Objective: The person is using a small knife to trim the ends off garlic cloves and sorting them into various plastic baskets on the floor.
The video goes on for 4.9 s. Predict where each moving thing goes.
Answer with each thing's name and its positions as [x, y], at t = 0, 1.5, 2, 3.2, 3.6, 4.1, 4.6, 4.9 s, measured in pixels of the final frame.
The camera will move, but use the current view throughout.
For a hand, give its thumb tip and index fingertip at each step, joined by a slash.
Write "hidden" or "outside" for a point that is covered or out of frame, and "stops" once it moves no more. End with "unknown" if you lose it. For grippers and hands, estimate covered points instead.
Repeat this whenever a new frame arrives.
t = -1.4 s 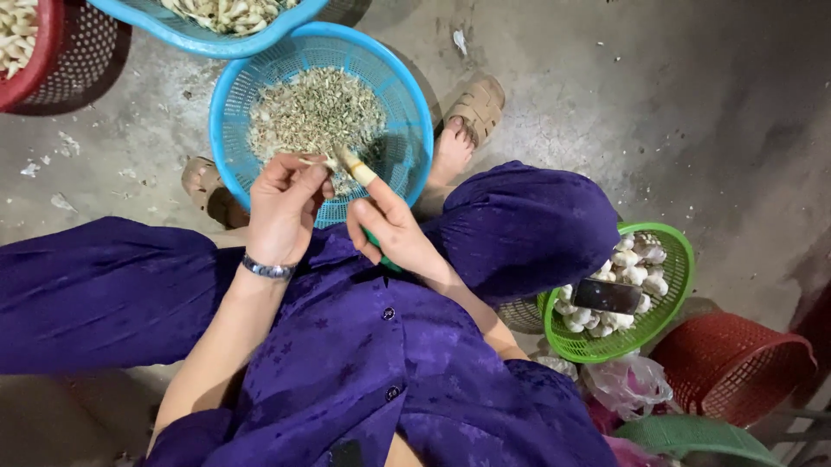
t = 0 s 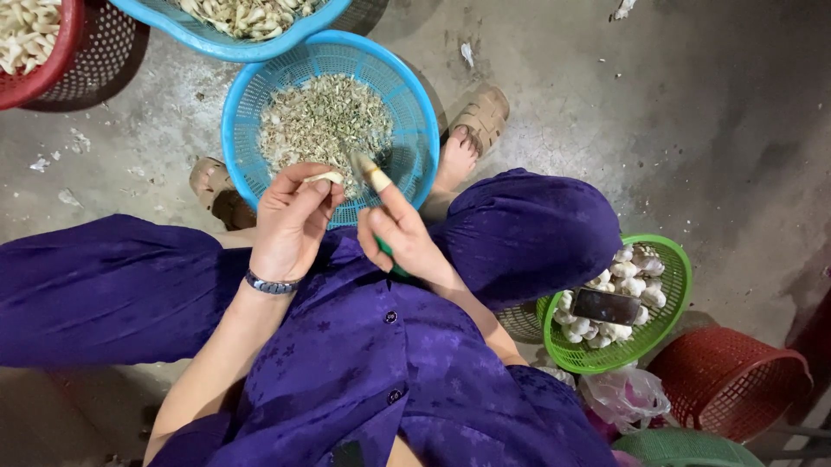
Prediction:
small knife with green handle: [375, 214] [357, 219] [361, 219] [364, 211] [362, 220] [352, 214] stops
left hand: [323, 183]/[321, 169] [332, 194]/[324, 168] [333, 200]/[318, 178] [331, 191]/[321, 182] [321, 193]/[314, 186] [323, 195]/[319, 187] stops
right hand: [371, 214]/[363, 161] [364, 231]/[351, 179] [367, 224]/[349, 183] [369, 216]/[357, 171] [365, 223]/[353, 172] [362, 226]/[353, 172] stops

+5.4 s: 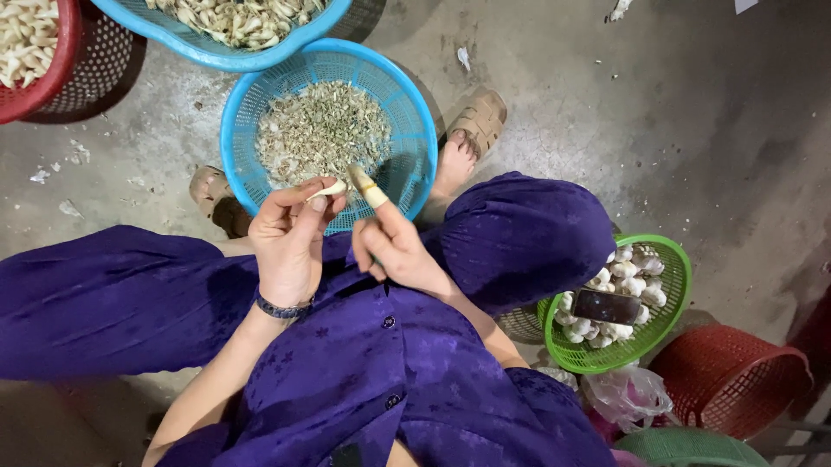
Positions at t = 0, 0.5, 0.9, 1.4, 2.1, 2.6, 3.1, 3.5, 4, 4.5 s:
small knife with green handle: [367, 218] [352, 219] [353, 218] [362, 211] [355, 215] [372, 219] [369, 212] [366, 186] [428, 190] [337, 190]
slender garlic clove: [330, 189] [313, 191] [316, 194] [337, 189] [331, 194] [322, 183] hidden hidden hidden hidden
plump garlic clove: hidden hidden hidden hidden hidden hidden hidden hidden outside [274, 141]
left hand: [322, 200]/[316, 189] [317, 200]/[312, 186] [319, 200]/[310, 191] [325, 199]/[327, 188] [325, 201]/[326, 187] [314, 194]/[313, 178] outside outside outside [299, 146]/[283, 119]
right hand: [365, 227]/[357, 173] [357, 238]/[350, 181] [359, 237]/[348, 187] [367, 215]/[357, 174] [363, 225]/[349, 181] [373, 208]/[370, 159] [369, 222]/[367, 175] [372, 214]/[375, 172] [413, 178]/[411, 160] [346, 204]/[340, 135]

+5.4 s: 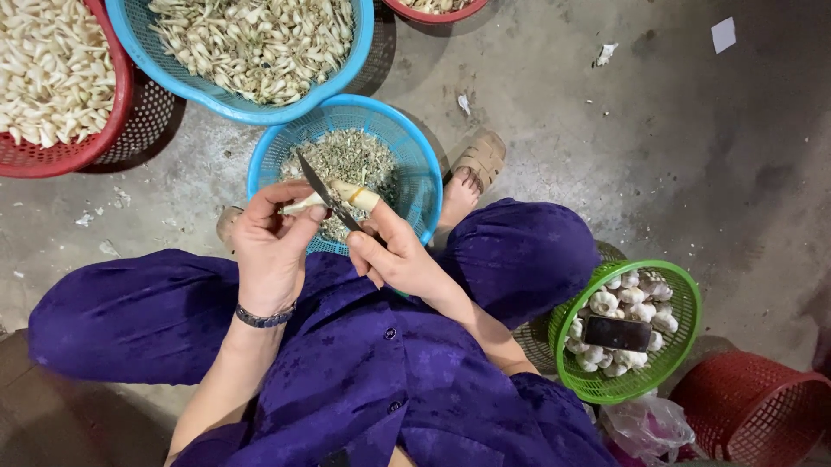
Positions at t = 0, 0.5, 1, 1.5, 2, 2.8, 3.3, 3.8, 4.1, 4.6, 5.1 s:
small knife with green handle: [348, 221] [368, 213] [351, 221] [364, 214] [346, 229] [350, 227] [360, 221] [349, 232] [354, 228] [351, 233] [358, 225]
plump garlic clove: [306, 202] [317, 180] [328, 193] [322, 194] [315, 196] [320, 194] [326, 202] [320, 201] [322, 207] [316, 208] [316, 204]
left hand: [325, 211]/[305, 192] [304, 192]/[309, 166] [326, 206]/[320, 174] [322, 203]/[319, 185] [309, 200]/[312, 182] [321, 208]/[314, 192] [324, 214]/[319, 198] [321, 213]/[316, 197] [313, 214]/[312, 197] [313, 219]/[312, 200] [317, 223]/[310, 198]
right hand: [356, 235]/[343, 186] [368, 219]/[360, 175] [360, 233]/[350, 175] [371, 225]/[357, 177] [357, 240]/[338, 185] [362, 236]/[344, 183] [371, 232]/[351, 186] [364, 241]/[343, 187] [365, 237]/[345, 195] [365, 243]/[344, 204] [368, 234]/[352, 192]

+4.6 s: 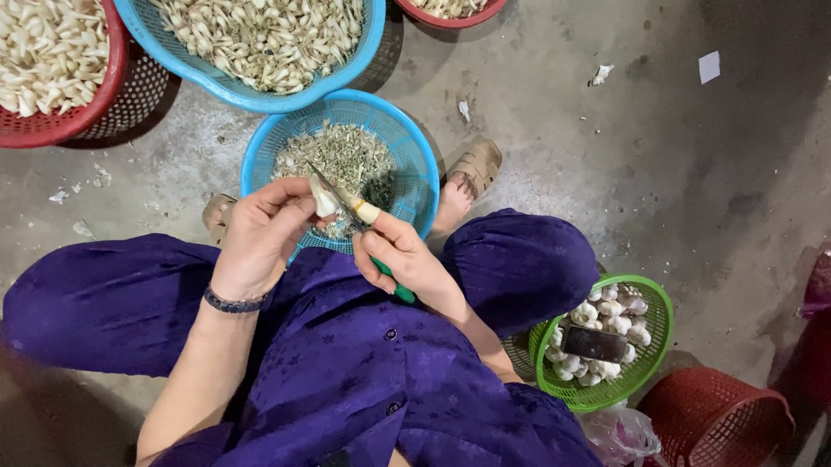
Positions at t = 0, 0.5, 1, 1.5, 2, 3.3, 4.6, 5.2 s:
left hand: [320, 208]/[320, 189] [325, 213]/[319, 187] [316, 208]/[312, 182] [320, 212]/[320, 185] [317, 209]/[317, 170] [317, 210]/[323, 192] [318, 209]/[312, 191] [303, 196]/[300, 187]
right hand: [371, 237]/[355, 195] [375, 228]/[363, 184] [368, 235]/[358, 173] [371, 236]/[352, 195] [373, 225]/[356, 183] [364, 235]/[349, 184] [363, 231]/[353, 178] [366, 211]/[361, 174]

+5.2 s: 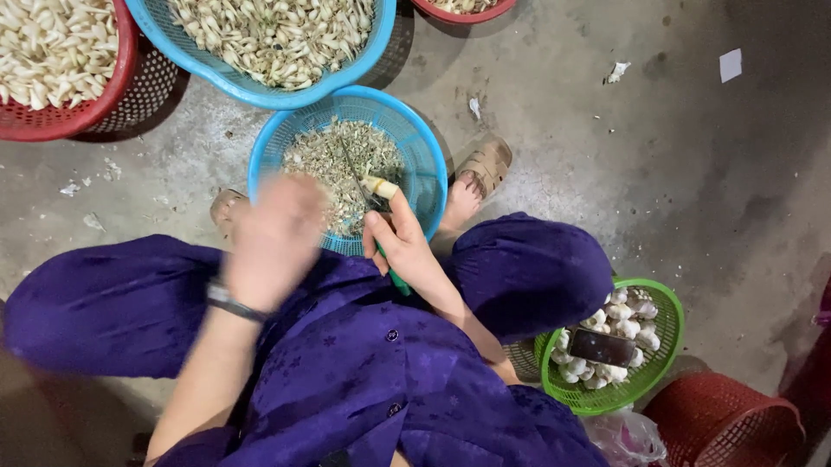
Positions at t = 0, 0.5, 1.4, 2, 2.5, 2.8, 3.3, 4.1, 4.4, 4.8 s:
small knife with green handle: [369, 213] [367, 199] [389, 196] [376, 213] [380, 217] [359, 228] [359, 231] stops
small garlic clove: hidden hidden hidden hidden [285, 169] [290, 181] [301, 205] [306, 213] stops
left hand: [308, 198]/[306, 190] [281, 61]/[285, 63] [276, 41]/[272, 33] [336, 184]/[330, 162] [283, 165]/[290, 169] [327, 190]/[323, 183] [335, 211]/[324, 191] [333, 215]/[326, 200] stops
right hand: [372, 214]/[367, 176] [369, 223]/[366, 186] [395, 216]/[391, 181] [382, 223]/[379, 171] [382, 227]/[378, 176] [362, 239]/[354, 190] [364, 243]/[354, 190] [367, 246]/[356, 199] stops

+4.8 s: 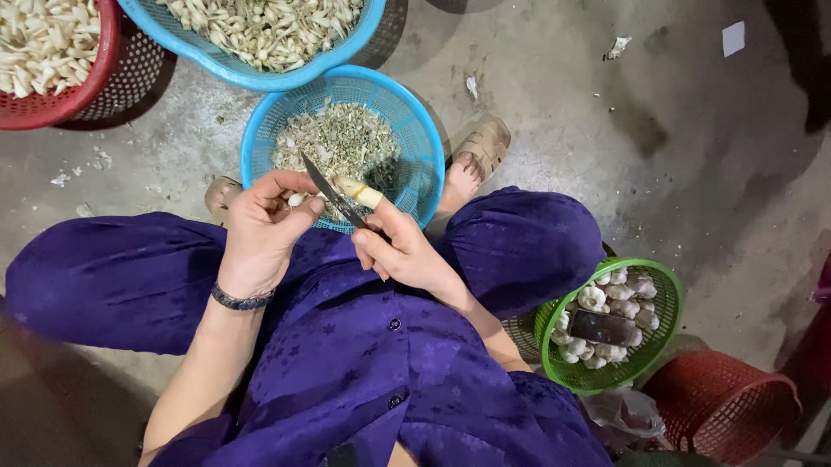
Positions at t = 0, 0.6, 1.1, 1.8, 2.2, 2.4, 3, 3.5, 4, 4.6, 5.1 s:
small knife with green handle: [353, 218] [350, 218] [354, 218] [347, 221] [350, 217] [368, 207] [356, 220] [360, 218] [358, 222] [359, 217] [374, 219]
left hand: [326, 203]/[316, 188] [324, 201]/[312, 185] [315, 187]/[308, 181] [319, 196]/[307, 194] [312, 191]/[302, 189] [312, 190]/[306, 185] [323, 193]/[320, 181] [321, 196]/[317, 177] [329, 199]/[322, 180] [329, 204]/[324, 180] [329, 196]/[327, 176]
right hand: [361, 232]/[347, 183] [361, 235]/[347, 176] [362, 235]/[353, 173] [357, 238]/[348, 175] [362, 235]/[350, 176] [371, 223]/[359, 167] [363, 231]/[348, 180] [369, 225]/[351, 181] [365, 233]/[345, 186] [365, 229]/[347, 186] [377, 211]/[365, 164]

